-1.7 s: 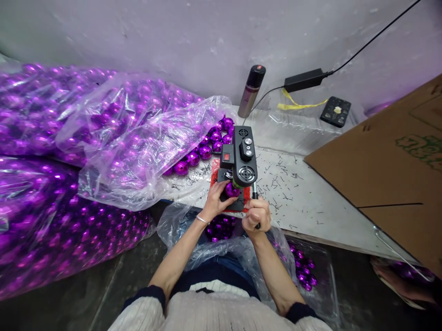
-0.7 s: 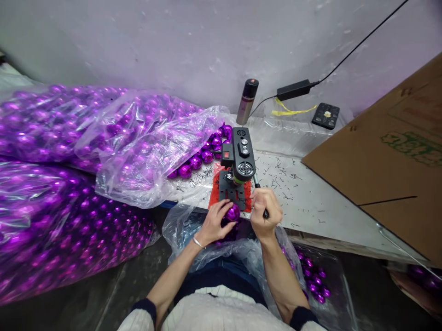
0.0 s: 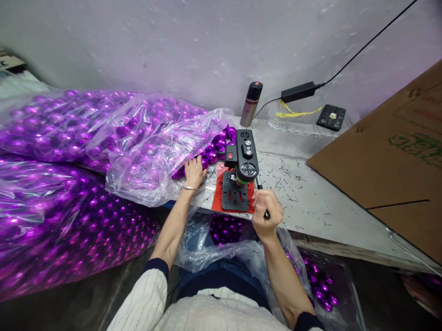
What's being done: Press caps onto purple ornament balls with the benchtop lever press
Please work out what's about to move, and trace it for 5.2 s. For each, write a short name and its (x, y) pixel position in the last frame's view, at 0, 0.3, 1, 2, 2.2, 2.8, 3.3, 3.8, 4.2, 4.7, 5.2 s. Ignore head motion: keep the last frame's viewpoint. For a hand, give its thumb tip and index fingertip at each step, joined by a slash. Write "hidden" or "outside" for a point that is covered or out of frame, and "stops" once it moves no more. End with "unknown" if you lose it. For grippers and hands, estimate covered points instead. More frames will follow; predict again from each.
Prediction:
purple ornament ball: (202, 163) (206, 163) (230, 190) (236, 191) (235, 191) (235, 190) hidden hidden hidden hidden hidden
purple ornament ball: (189, 172) (189, 172) (189, 172) (189, 172) (189, 172) (189, 172) (189, 172) (198, 169) (222, 184) (233, 188) (236, 190)
left hand: (206, 168)/(202, 158) (210, 168)/(204, 156) (234, 194)/(226, 182) (242, 198)/(235, 183) (242, 198)/(235, 184) (242, 198)/(234, 183) (219, 207)/(212, 188) (204, 168)/(196, 165) (219, 180)/(221, 182) (238, 195)/(230, 181) (240, 198)/(234, 184)
right hand: (259, 198)/(252, 209) (259, 197)/(252, 209) (260, 198)/(253, 209) (256, 208)/(248, 211) (255, 209)/(248, 211) (262, 197)/(254, 205) (259, 198)/(253, 208) (258, 199)/(252, 208) (263, 193)/(255, 204) (262, 193)/(254, 203) (259, 199)/(253, 208)

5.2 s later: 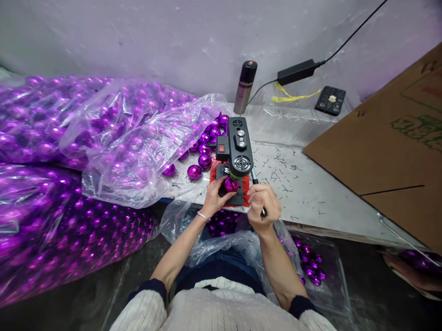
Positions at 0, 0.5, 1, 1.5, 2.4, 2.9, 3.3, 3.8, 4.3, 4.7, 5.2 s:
black-handled press lever: (260, 200) (254, 202) (250, 204) (263, 198) (259, 200) (261, 200) (260, 200) (261, 201) (260, 200) (260, 200) (255, 203)
purple ornament ball: (230, 184) (230, 184) (230, 185) (228, 201) hidden hidden hidden hidden hidden hidden hidden
purple ornament ball: (195, 172) (195, 172) (195, 172) (195, 172) (191, 170) (223, 186) (229, 182) (219, 180) (229, 183) stops
left hand: (235, 192)/(228, 177) (235, 193)/(227, 177) (235, 192)/(227, 178) (233, 212)/(225, 192) (202, 170)/(196, 164) (226, 188)/(218, 178) (233, 189)/(224, 175) (219, 183)/(216, 174) (232, 191)/(225, 177) (235, 191)/(230, 176) (236, 191)/(230, 177)
right hand: (253, 195)/(247, 204) (250, 205)/(243, 207) (248, 206)/(241, 208) (258, 188)/(249, 200) (255, 191)/(248, 204) (254, 192)/(247, 204) (254, 193)/(247, 204) (254, 193)/(247, 205) (254, 194)/(247, 204) (252, 196)/(246, 205) (251, 206)/(244, 207)

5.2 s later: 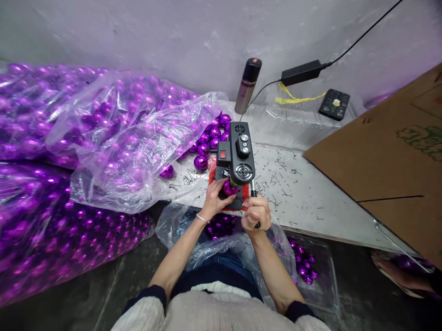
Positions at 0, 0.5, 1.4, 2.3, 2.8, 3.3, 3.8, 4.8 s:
black-handled press lever: (256, 211) (255, 210) (261, 209) (260, 209) (265, 208) (266, 208) (265, 208) (261, 210)
purple ornament ball: (201, 163) (201, 163) (199, 164) (204, 176) (207, 178) (226, 186) (223, 183) (231, 188)
left hand: (234, 195)/(229, 180) (235, 194)/(229, 179) (199, 158)/(194, 158) (207, 179)/(206, 169) (205, 175)/(209, 174) (231, 193)/(223, 178) (226, 187)/(220, 175) (235, 196)/(228, 178)
right hand: (251, 213)/(243, 214) (255, 210)/(245, 214) (256, 200)/(248, 213) (254, 202)/(247, 213) (258, 199)/(251, 212) (259, 199)/(252, 212) (258, 199)/(251, 212) (255, 205)/(248, 214)

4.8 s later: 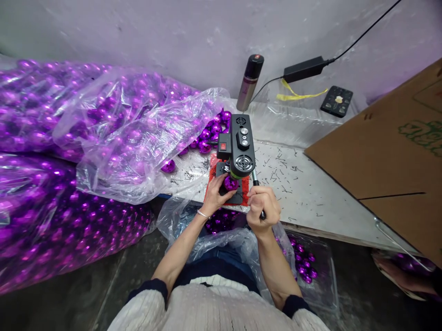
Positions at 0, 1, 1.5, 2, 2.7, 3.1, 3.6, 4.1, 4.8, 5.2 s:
black-handled press lever: (260, 202) (253, 203) (266, 196) (261, 199) (263, 198) (263, 200) (262, 201) (259, 201) (253, 204) (250, 203)
purple ornament ball: (204, 147) (204, 147) (204, 147) (204, 147) (204, 166) (224, 180) (228, 185) stops
left hand: (235, 191)/(228, 174) (235, 190)/(228, 174) (234, 193)/(226, 176) (216, 188)/(212, 177) (206, 164)/(205, 159) (229, 185)/(220, 173) (232, 193)/(226, 177) (235, 191)/(230, 175) stops
right hand: (253, 197)/(246, 206) (249, 205)/(242, 206) (259, 188)/(250, 198) (255, 191)/(248, 204) (257, 189)/(249, 202) (256, 192)/(248, 202) (254, 193)/(247, 203) (252, 196)/(245, 204) (248, 206)/(241, 206) (247, 206)/(240, 207)

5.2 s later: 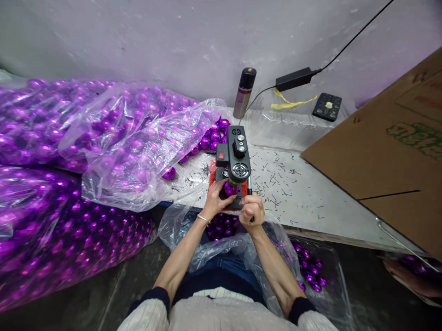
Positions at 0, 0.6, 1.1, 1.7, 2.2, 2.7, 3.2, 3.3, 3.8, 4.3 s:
black-handled press lever: (251, 208) (262, 204) (259, 205) (265, 199) (263, 203) (259, 206) (254, 208) (254, 207) (260, 207) (260, 205)
purple ornament ball: (231, 188) (228, 241) hidden hidden hidden hidden hidden hidden hidden hidden
purple ornament ball: (169, 174) (169, 174) (178, 170) (215, 184) (228, 187) (231, 188) (231, 188) (230, 188) (231, 191) (234, 245)
left hand: (235, 196)/(230, 181) (220, 216)/(210, 193) (186, 170)/(178, 164) (218, 184)/(216, 180) (232, 194)/(224, 179) (236, 197)/(228, 181) (236, 197)/(228, 181) (236, 197)/(228, 181) (236, 196)/(228, 180) (223, 209)/(214, 191)
right hand: (248, 210)/(242, 212) (254, 198)/(249, 209) (253, 200)/(248, 209) (256, 191)/(252, 204) (254, 195)/(250, 207) (252, 202)/(246, 209) (250, 211)/(244, 212) (251, 211)/(243, 211) (254, 199)/(246, 206) (255, 198)/(248, 209)

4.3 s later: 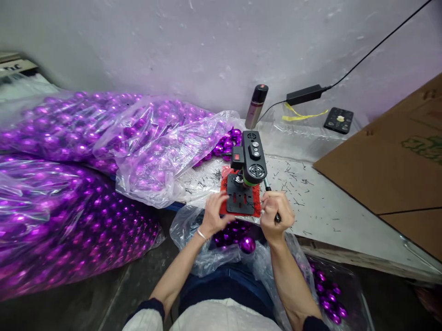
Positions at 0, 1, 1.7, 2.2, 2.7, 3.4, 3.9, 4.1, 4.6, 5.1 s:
black-handled press lever: (274, 207) (278, 202) (278, 206) (276, 206) (275, 206) (268, 211) (268, 212) (263, 212) (277, 206) (272, 207)
purple ornament ball: hidden (221, 190) (242, 192) (242, 192) (242, 194) (243, 194) (242, 194) (242, 194) (241, 210) hidden
left hand: (233, 212)/(225, 195) (224, 190)/(221, 181) (245, 200)/(238, 184) (245, 200)/(240, 184) (246, 203)/(242, 185) (246, 204)/(242, 186) (246, 204)/(242, 186) (246, 204)/(241, 186) (243, 222)/(241, 204) (223, 164)/(216, 155)
right hand: (268, 200)/(261, 211) (272, 194)/(264, 205) (269, 196)/(264, 208) (268, 199)/(263, 209) (268, 201)/(261, 209) (264, 211)/(257, 214) (265, 214)/(256, 216) (262, 213)/(254, 216) (271, 196)/(264, 208) (266, 202)/(260, 212)

